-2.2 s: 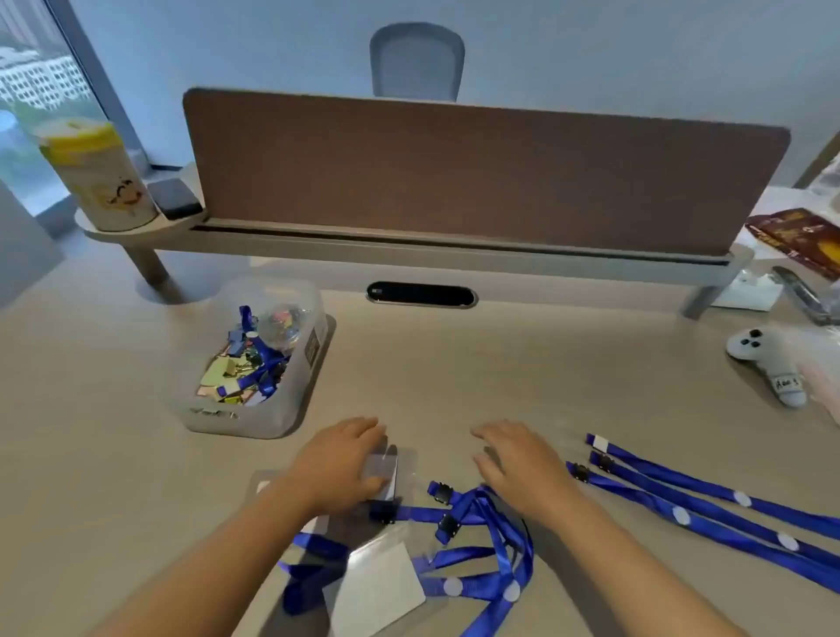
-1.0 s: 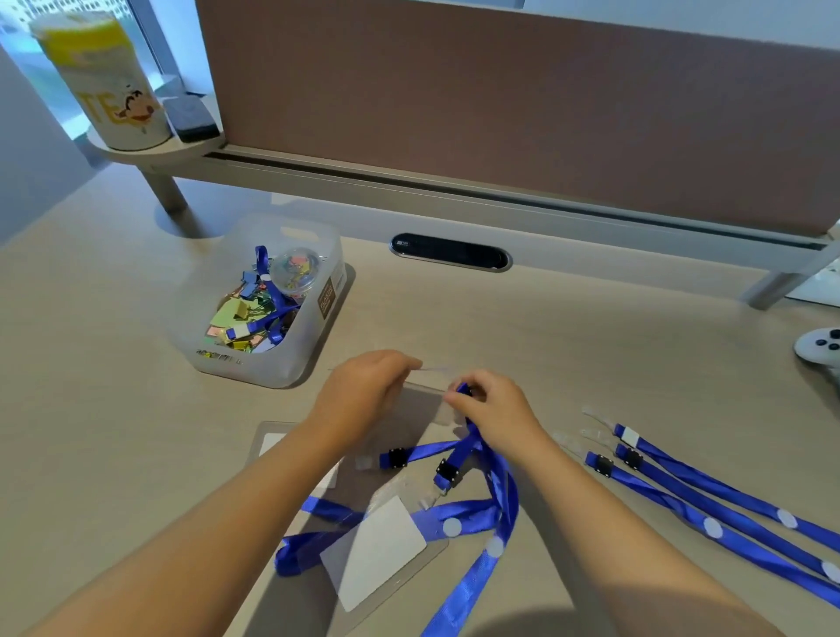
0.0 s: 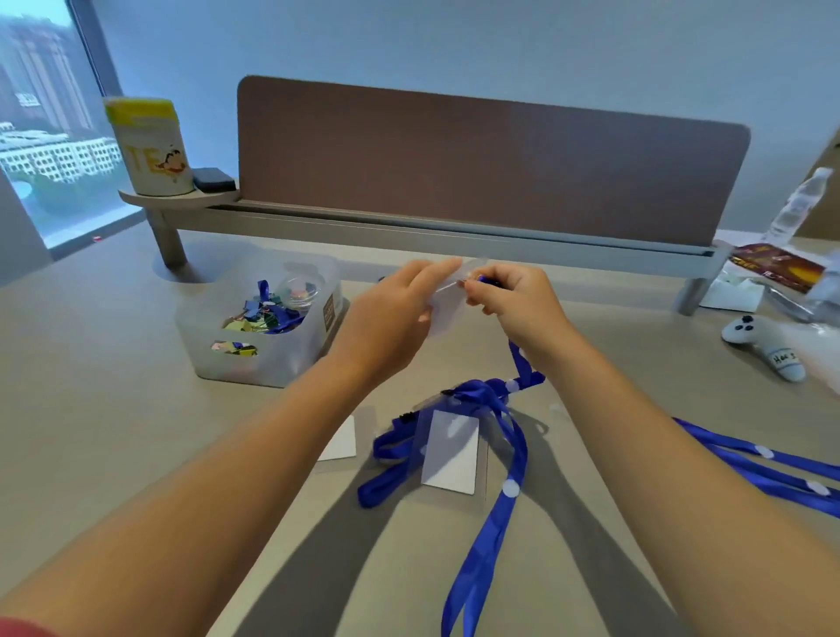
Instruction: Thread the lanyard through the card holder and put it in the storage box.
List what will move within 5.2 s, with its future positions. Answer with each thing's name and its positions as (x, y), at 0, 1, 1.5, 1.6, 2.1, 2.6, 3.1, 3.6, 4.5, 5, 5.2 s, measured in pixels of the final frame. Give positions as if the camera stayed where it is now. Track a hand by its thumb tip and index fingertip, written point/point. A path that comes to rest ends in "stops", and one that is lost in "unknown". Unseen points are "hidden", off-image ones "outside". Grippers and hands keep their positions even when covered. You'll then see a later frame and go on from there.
clear card holder with white card: (445, 302) (458, 375) (436, 347) (434, 338) (475, 309) (481, 364) (474, 355) (393, 312) (181, 240) (135, 252) (85, 281)
blue lanyard with black buckle: (524, 373) (503, 406) (499, 392) (504, 379) (547, 401) (547, 429) (520, 377) (446, 277) (220, 301) (190, 320) (157, 325)
left hand: (438, 306)/(449, 250) (447, 292)/(451, 298) (434, 289)/(436, 281) (444, 313)/(437, 286) (466, 311)/(455, 310) (469, 352)/(459, 356) (459, 348)/(452, 351) (388, 293)/(377, 294) (175, 238)/(155, 206) (126, 243)/(103, 213) (72, 266)/(48, 237)
right hand: (465, 275)/(453, 282) (452, 300)/(447, 308) (443, 286)/(432, 294) (446, 281)/(430, 289) (499, 295)/(503, 316) (528, 399)/(527, 384) (520, 371)/(537, 387) (481, 254)/(490, 268) (253, 272)/(263, 273) (213, 304)/(216, 289) (173, 333)/(171, 291)

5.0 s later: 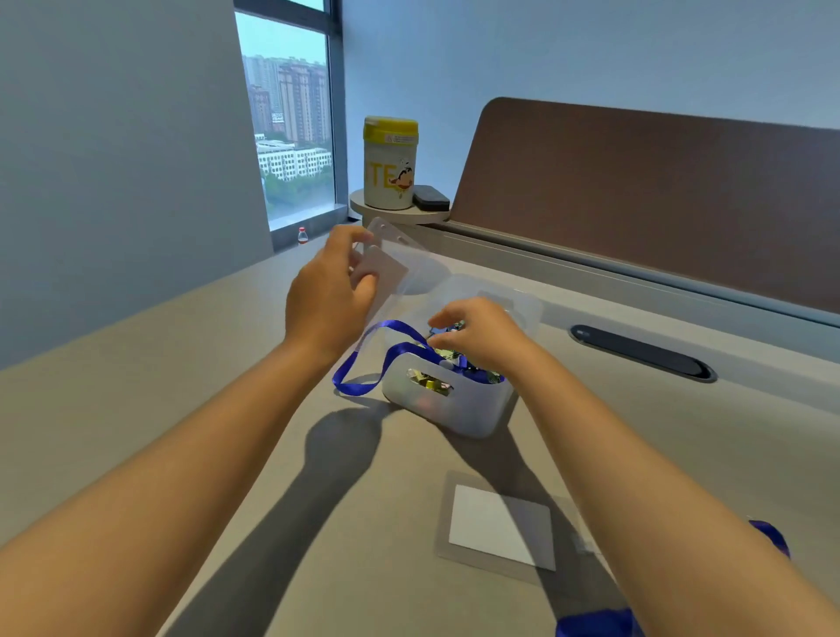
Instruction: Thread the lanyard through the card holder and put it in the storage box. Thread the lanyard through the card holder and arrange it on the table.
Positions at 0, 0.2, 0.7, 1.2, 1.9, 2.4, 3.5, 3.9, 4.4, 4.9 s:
clear card holder with white card: (382, 272) (336, 293) (326, 304) (382, 278) (684, 445) outside outside outside outside outside
blue lanyard with black buckle: (400, 344) (371, 342) (369, 348) (471, 359) (472, 345) stops
left hand: (376, 262)/(364, 229) (328, 277)/(316, 246) (313, 296)/(307, 265) (369, 272)/(361, 241) (677, 428)/(670, 374) outside outside outside outside outside
right hand: (426, 334)/(427, 315) (383, 355)/(387, 308) (375, 342)/(377, 331) (485, 333)/(481, 323) (779, 495)/(765, 452) outside outside outside outside outside

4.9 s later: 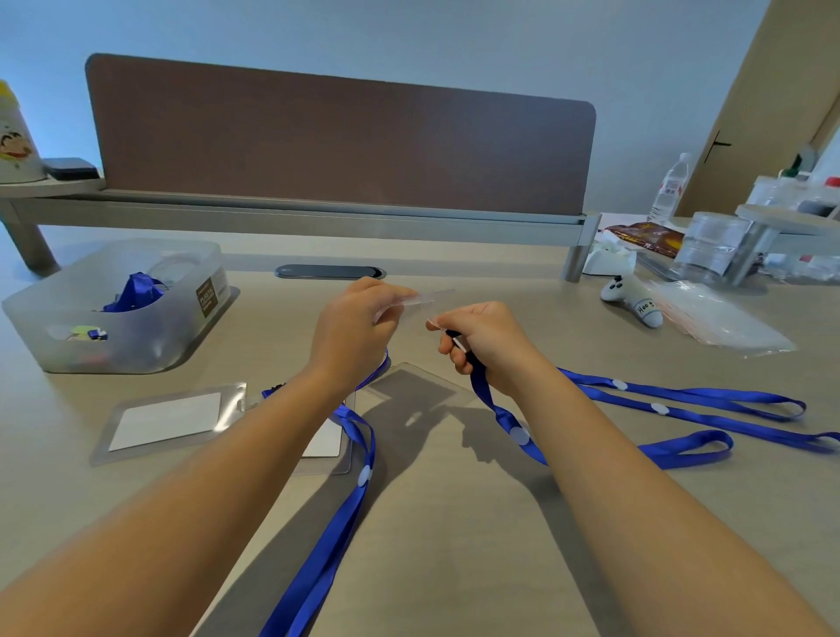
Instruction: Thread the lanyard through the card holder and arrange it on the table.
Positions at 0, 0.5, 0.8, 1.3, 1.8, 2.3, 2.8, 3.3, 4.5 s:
clear card holder with white card: (420, 303) (407, 343) (405, 332) (395, 349) (393, 333) (377, 315) (354, 271) (334, 269) (343, 296)
blue lanyard with clear hook: (545, 454) (529, 448) (517, 443) (500, 423) (478, 398) (462, 376) (460, 408) (410, 286) (481, 278)
left hand: (391, 299)/(410, 283) (393, 308)/(418, 280) (392, 314)/(418, 293) (406, 305)/(410, 307) (395, 292)/(396, 294) (386, 280)/(383, 275) (344, 252)/(351, 244) (312, 256)/(318, 246) (334, 303)/(343, 289)
right hand: (432, 323)/(428, 334) (429, 302)/(423, 318) (421, 293)/(421, 327) (407, 316)/(400, 326) (397, 302)/(389, 309) (391, 284)/(373, 291) (394, 269)/(396, 265) (362, 315)/(385, 277) (454, 260)/(445, 262)

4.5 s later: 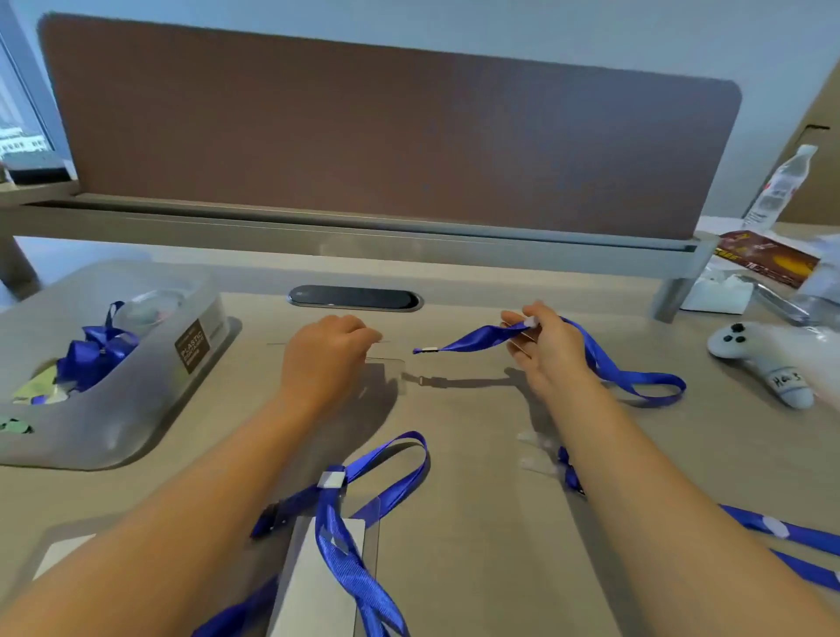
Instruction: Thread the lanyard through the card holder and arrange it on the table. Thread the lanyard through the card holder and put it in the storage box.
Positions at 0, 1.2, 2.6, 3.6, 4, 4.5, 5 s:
clear card holder with white card: (367, 352) (316, 352) stops
blue lanyard with clear hook: (558, 335) (537, 367) stops
clear card holder with white card: (322, 584) (322, 584) (325, 564) (285, 497) (239, 455) (298, 505) (305, 516)
blue lanyard with black buckle: (349, 565) (349, 565) outside outside outside outside outside
left hand: (356, 364)/(368, 345) (351, 389)/(341, 346) (339, 559)/(300, 512) (332, 549)/(318, 434) (312, 515)/(342, 447) (330, 511)/(311, 480) (318, 485)/(318, 478)
right hand: (523, 311)/(511, 316) (444, 376)/(457, 345) (438, 503)/(440, 534) (342, 489)/(345, 489) (353, 484)/(332, 468) (326, 498)/(313, 497) (324, 483)/(313, 482)

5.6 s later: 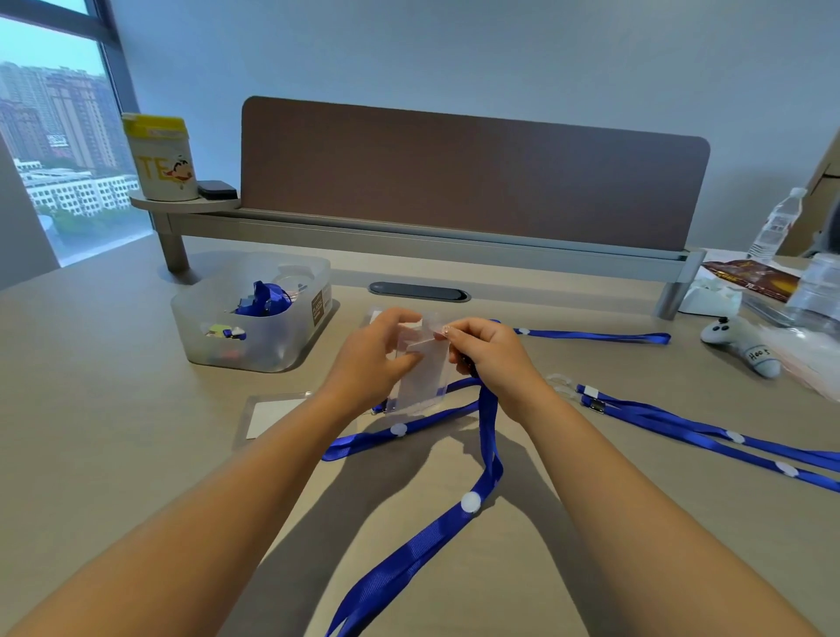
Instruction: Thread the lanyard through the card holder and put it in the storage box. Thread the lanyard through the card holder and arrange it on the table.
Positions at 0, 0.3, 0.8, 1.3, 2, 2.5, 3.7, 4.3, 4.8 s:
clear card holder with white card: (419, 366) (423, 331) (430, 321) (443, 370) (402, 349) (243, 257) (191, 240) (417, 317) (551, 366)
blue lanyard with black buckle: (459, 512) (462, 517) (468, 505) (461, 454) (440, 404) (309, 263) (260, 297) stops
blue lanyard with clear hook: (719, 445) (719, 445) (719, 445) (719, 445) (719, 445) (719, 445) (719, 445) (719, 445) (805, 468)
left hand: (422, 346)/(420, 319) (417, 329)/(420, 318) (424, 318)/(425, 305) (440, 360)/(446, 352) (391, 341)/(394, 326) (232, 255)/(231, 248) (176, 235)/(181, 226) (404, 316)/(408, 306) (539, 357)/(543, 351)
right hand: (446, 328)/(429, 340) (446, 331)/(439, 347) (469, 334)/(465, 345) (470, 407)/(484, 363) (449, 406)/(453, 411) (316, 263)/(320, 258) (249, 282)/(257, 255) (474, 340)/(475, 330) (593, 416)/(588, 397)

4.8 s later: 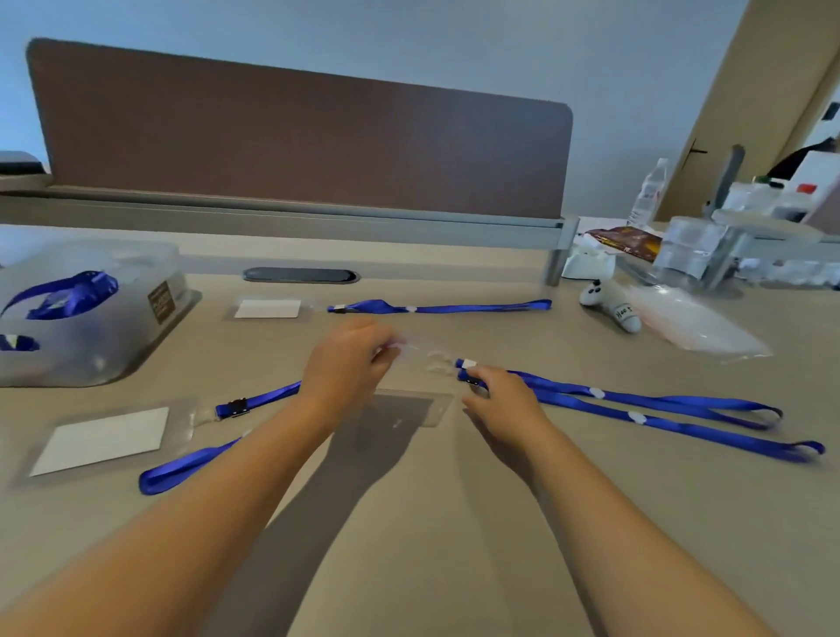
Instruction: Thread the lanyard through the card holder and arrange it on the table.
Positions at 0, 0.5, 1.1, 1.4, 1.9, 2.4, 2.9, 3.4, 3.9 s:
clear card holder with white card: (409, 345) (404, 351) (388, 335) (375, 326) (368, 344) (365, 330) (335, 355) (342, 363) (347, 315)
blue lanyard with clear hook: (639, 418) (636, 428) (587, 444) (588, 443) (562, 445) (467, 453) (453, 452) (444, 448) (445, 446)
left hand: (395, 337)/(401, 330) (389, 345)/(393, 342) (379, 326)/(383, 312) (365, 337)/(381, 318) (363, 328)/(378, 291) (343, 343)/(381, 316) (360, 323)/(366, 317) (349, 320)/(353, 319) (361, 318)/(356, 309)
right hand: (464, 391)/(463, 372) (461, 384)/(459, 391) (411, 341)/(398, 358) (403, 348)/(391, 365) (387, 327)/(372, 336) (375, 316)/(368, 346) (362, 321)/(346, 334) (349, 331)/(337, 336) (365, 316)/(340, 328)

